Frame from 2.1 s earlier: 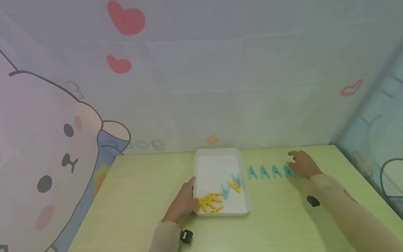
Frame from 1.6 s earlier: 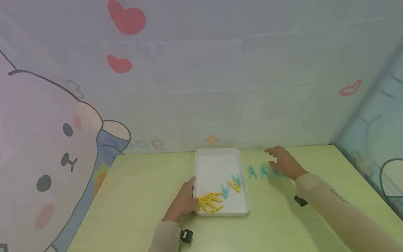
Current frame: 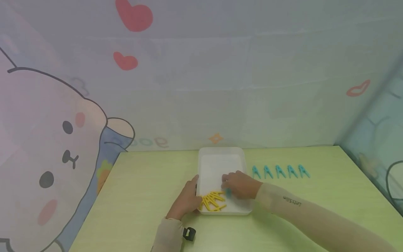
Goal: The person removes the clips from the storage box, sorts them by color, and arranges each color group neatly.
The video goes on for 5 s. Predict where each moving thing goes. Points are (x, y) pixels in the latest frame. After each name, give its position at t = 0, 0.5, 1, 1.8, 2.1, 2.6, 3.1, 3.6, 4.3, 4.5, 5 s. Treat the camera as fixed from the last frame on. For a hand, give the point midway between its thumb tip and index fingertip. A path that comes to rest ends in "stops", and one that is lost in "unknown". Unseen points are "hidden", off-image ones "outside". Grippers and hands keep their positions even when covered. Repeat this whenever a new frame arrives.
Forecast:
blue clip: (229, 192) (228, 192) (230, 185) (248, 165) (262, 159) (284, 156) (300, 158) (311, 163) (311, 167) (310, 166) hidden
right hand: (225, 186) (226, 187) (228, 180) (244, 164) (255, 159) (275, 155) (291, 158) (306, 166) (305, 169) (304, 168) (303, 165)

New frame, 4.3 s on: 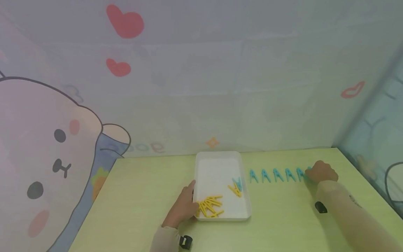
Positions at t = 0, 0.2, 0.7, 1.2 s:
right hand: (304, 171) (303, 171) (302, 168) (285, 153)

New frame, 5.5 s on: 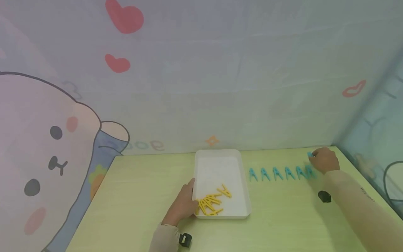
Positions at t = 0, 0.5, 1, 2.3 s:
blue clip: (310, 155) (320, 163) (317, 167) (320, 169)
right hand: (303, 155) (314, 166) (312, 166) (263, 147)

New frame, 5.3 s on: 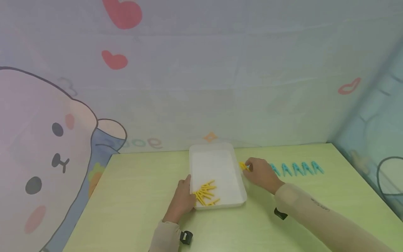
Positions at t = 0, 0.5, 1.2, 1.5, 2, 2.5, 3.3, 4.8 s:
yellow clip: (244, 167) (253, 180) (254, 182) stops
yellow clip: (213, 202) (213, 202) (213, 202) (213, 202) (213, 202) (213, 202) (209, 201) (215, 187)
right hand: (241, 167) (249, 177) (250, 181) (249, 178) (232, 171) (218, 185) (209, 196) (217, 186)

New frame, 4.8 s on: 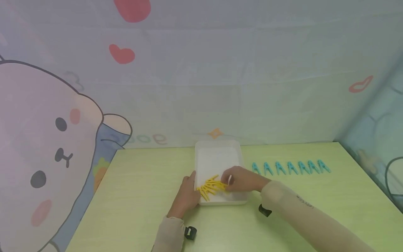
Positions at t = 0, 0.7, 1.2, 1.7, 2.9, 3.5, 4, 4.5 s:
yellow clip: (222, 185) (242, 174) (262, 170) (271, 176) (271, 177) (271, 184) hidden hidden
right hand: (222, 184) (240, 173) (258, 169) (267, 174) (267, 176) (260, 162) (243, 159) unknown

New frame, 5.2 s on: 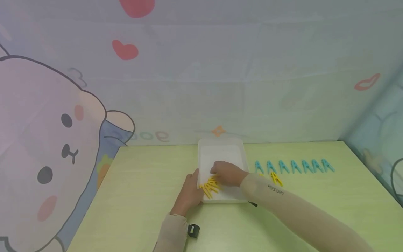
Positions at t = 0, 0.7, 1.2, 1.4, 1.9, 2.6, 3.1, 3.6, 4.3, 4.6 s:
yellow clip: (214, 178) (214, 178) (220, 170) (227, 166) (246, 160) (275, 164) (285, 169) (288, 173) (287, 174) (288, 178)
right hand: (213, 173) (213, 174) (219, 168) (225, 165) (242, 160) (268, 163) (278, 168) (281, 173) (280, 173) (282, 169)

